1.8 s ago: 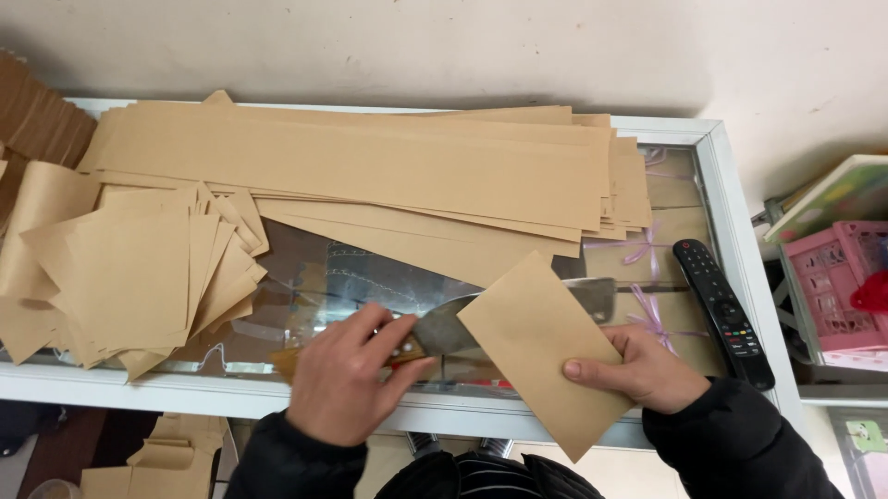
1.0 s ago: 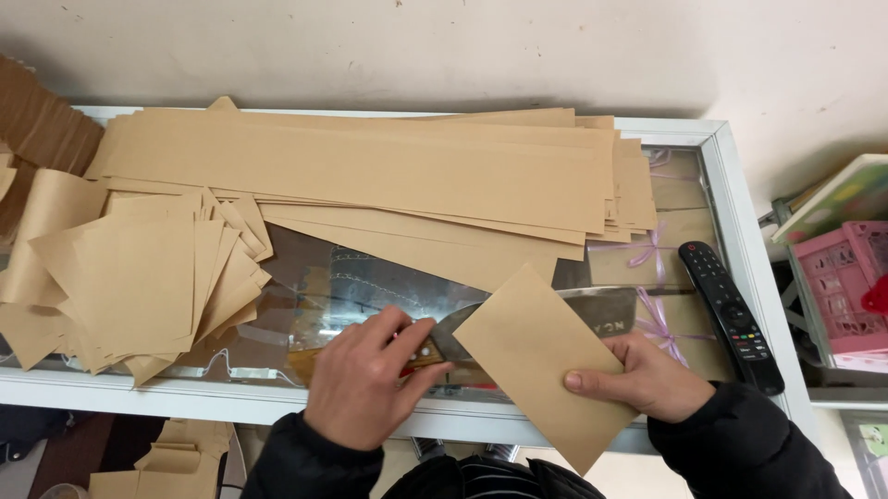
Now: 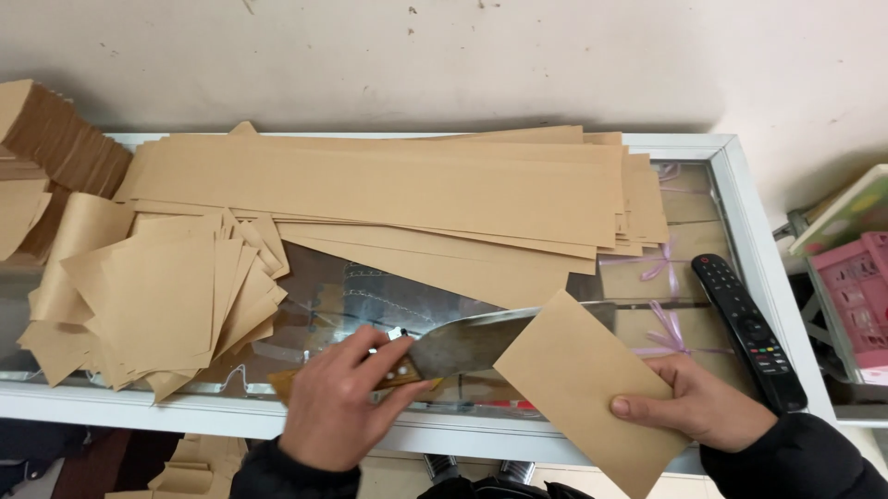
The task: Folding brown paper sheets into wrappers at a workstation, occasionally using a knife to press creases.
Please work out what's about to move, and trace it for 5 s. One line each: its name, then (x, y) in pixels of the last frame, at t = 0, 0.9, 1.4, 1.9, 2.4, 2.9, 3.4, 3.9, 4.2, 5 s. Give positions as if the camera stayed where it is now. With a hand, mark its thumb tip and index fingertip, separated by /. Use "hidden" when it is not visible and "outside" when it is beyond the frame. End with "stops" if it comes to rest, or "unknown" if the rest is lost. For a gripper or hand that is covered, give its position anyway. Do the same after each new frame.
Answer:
cleaver knife with wooden handle: (441, 351) (480, 394) (525, 427) (331, 380) (306, 344) (283, 345) stops
small folded brown paper sheet: (594, 392) (624, 423) (657, 474) (601, 469) (586, 489) outside (137, 429) (140, 328) stops
long brown paper strip: (372, 187) (372, 187) (372, 187) (372, 187) (372, 187) (372, 187) (372, 187) (372, 187) (372, 187) (411, 181)
left hand: (430, 384)/(408, 343) (470, 426)/(443, 384) (508, 460)/(486, 409) (316, 428)/(291, 393) (304, 375)/(286, 344) outside outside/(88, 466) (169, 398)/(104, 369) (280, 384)/(249, 332) (399, 371)/(400, 342)
right hand: (614, 408)/(592, 400) (652, 444)/(630, 437) outside outside outside outside outside (551, 279)/(547, 267) (579, 216)/(628, 192) (638, 179)/(632, 181)

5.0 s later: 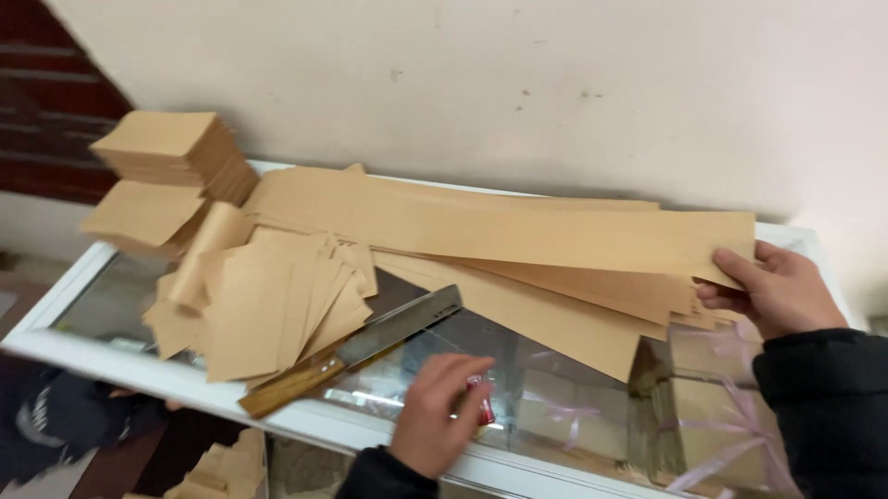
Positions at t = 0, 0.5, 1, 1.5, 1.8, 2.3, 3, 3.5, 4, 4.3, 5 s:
long brown paper strip: (499, 230) (501, 343) (453, 332) (566, 383) (575, 403) (575, 406) (576, 406) (577, 404) (582, 411) (598, 418) (686, 467)
left hand: (488, 389)/(490, 364) (463, 312)/(495, 308) (322, 252)/(311, 240) (586, 415)/(630, 364) (639, 464)/(643, 404) (638, 453)/(647, 408) (641, 456)/(648, 410) (640, 455)/(648, 409) (639, 459)/(645, 412) (587, 433)/(592, 384) (591, 441)/(594, 394)
right hand: (718, 254)/(711, 256) (829, 477)/(799, 458) (812, 476)/(779, 474) (730, 436)/(710, 439) (735, 440)/(712, 442) (729, 448)/(720, 457) (733, 450)/(718, 456) (731, 447)/(718, 452) (731, 453)/(725, 464) (745, 453)/(733, 463) outside

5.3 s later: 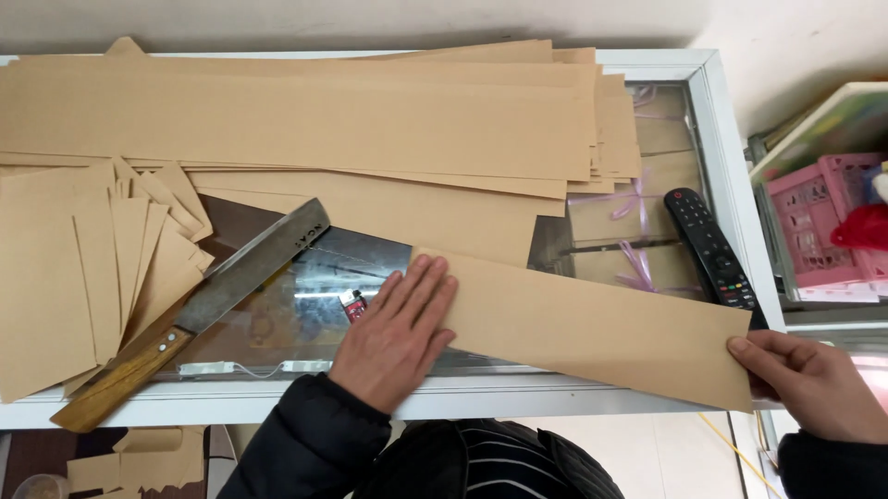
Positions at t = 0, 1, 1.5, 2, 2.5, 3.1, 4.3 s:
long brown paper strip: (580, 328) (559, 319) (513, 310) stops
red lighter: (355, 308) (355, 308) (355, 308) (355, 308) (315, 300) (327, 292) (338, 273)
left hand: (457, 334)/(456, 276) (383, 327)/(396, 278) (369, 329)/(377, 280) (330, 321)/(312, 284) (327, 317)/(306, 268) (331, 293)/(335, 273) (341, 283)/(343, 271)
right hand: (736, 344)/(723, 346) (716, 322)/(705, 322) (553, 302)/(559, 271) (365, 335)/(369, 289) (353, 350)/(363, 298) (358, 354)/(368, 299) (365, 353)/(370, 301)

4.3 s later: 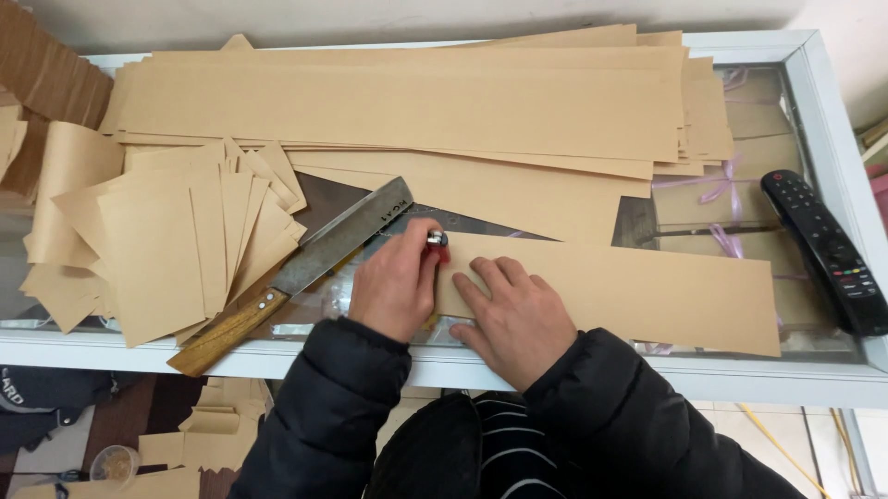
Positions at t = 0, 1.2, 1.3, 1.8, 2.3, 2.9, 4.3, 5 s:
cleaver knife with wooden handle: (293, 276) (293, 276) (293, 276) (293, 276) (293, 276) (293, 276) (379, 317) (398, 328)
long brown paper strip: (605, 292) (586, 289) (583, 296) (521, 330) (560, 464) outside (650, 351) (654, 357)
red lighter: (437, 245) (390, 287) stops
left hand: (436, 258)/(440, 245) (439, 323)/(431, 281) (451, 329)/(447, 293) (412, 318)/(402, 287) outside outside (366, 353)/(341, 302) (389, 367)/(361, 316)
right hand: (454, 328)/(458, 279) (571, 302)/(594, 233) (575, 302)/(594, 238) (576, 362)/(579, 359) outside/(568, 471) outside (673, 353)/(641, 348) (681, 357)/(650, 348)

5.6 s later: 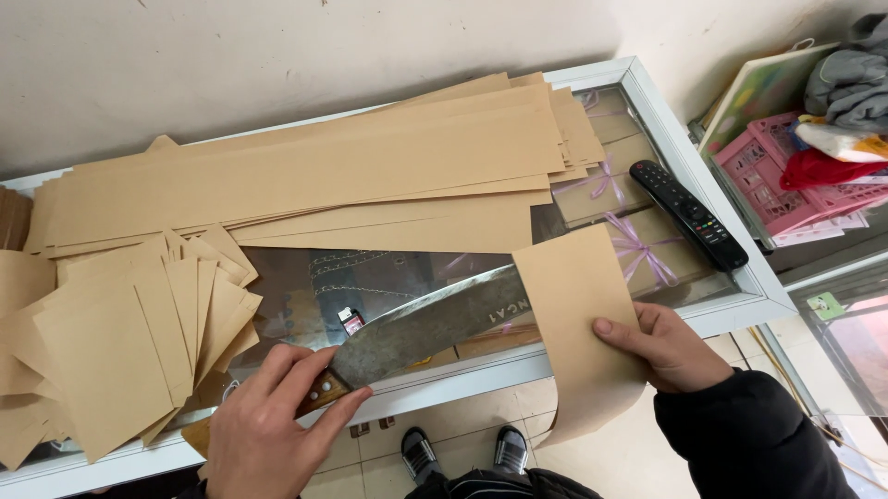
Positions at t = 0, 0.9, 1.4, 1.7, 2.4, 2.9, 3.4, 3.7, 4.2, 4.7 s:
cleaver knife with wooden handle: (368, 356) (444, 335) (430, 342) (409, 352) (398, 354) (444, 344) (387, 370) (441, 360) (392, 366) (442, 357)
long brown paper strip: (580, 330) (532, 344) (551, 340) (566, 337) (565, 338) (527, 354) (568, 350) (532, 358) (568, 352) (528, 364)
left hand: (368, 392)/(334, 354) (445, 358)/(411, 329) (428, 372)/(392, 338) (413, 382)/(378, 342) (399, 382)/(364, 344) (446, 373)/(410, 341) (389, 399)/(354, 362) (443, 390)/(407, 355) (395, 399)/(360, 360) (448, 385)/(413, 352)
right hand: (599, 328)/(578, 324) (550, 356)/(530, 349) (574, 350)/(557, 342) (584, 346)/(566, 341) (586, 346)/(566, 343) (552, 365)/(545, 380) (590, 355)/(571, 354) (559, 368)/(546, 374) (592, 359)/(570, 356) (555, 376)/(543, 385)

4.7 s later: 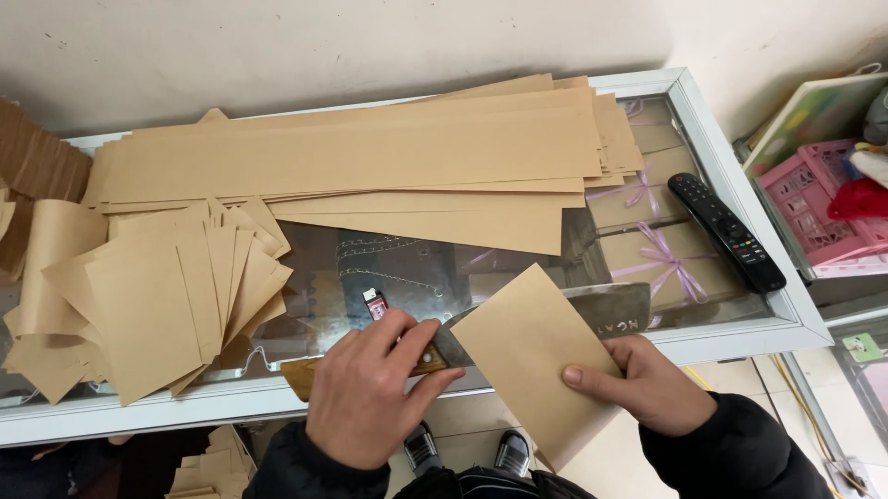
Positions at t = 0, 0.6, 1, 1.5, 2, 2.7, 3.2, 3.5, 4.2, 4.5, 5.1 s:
cleaver knife with wooden handle: (458, 340) (453, 342) (443, 337) (461, 335) (431, 341) (324, 328) (288, 327) stops
long brown paper strip: (541, 360) (552, 361) (553, 365) (541, 369) (564, 378) (556, 386) (533, 257) (516, 251) (527, 235) (501, 254) (443, 250)
half-length brown paper strip: hidden hidden hidden hidden hidden (567, 384) (553, 258) (577, 268) stops
left hand: (460, 368)/(430, 332) (452, 375)/(420, 333) (436, 373)/(410, 325) (463, 370)/(432, 330) (430, 375)/(400, 335) (329, 364)/(293, 335) (297, 352)/(262, 338) (296, 342)/(261, 324) (498, 268)/(486, 234) (470, 266)/(455, 243) (378, 233)/(351, 213)
right hand: (567, 375)/(553, 383) (575, 371)/(559, 374) (580, 378)/(557, 368) (570, 382)/(555, 383) (592, 390)/(567, 380) (580, 390)/(560, 384) (524, 245)/(553, 239) (522, 220)/(501, 199) (533, 315)/(516, 235) (622, 264)/(622, 192) (583, 286)/(596, 294)

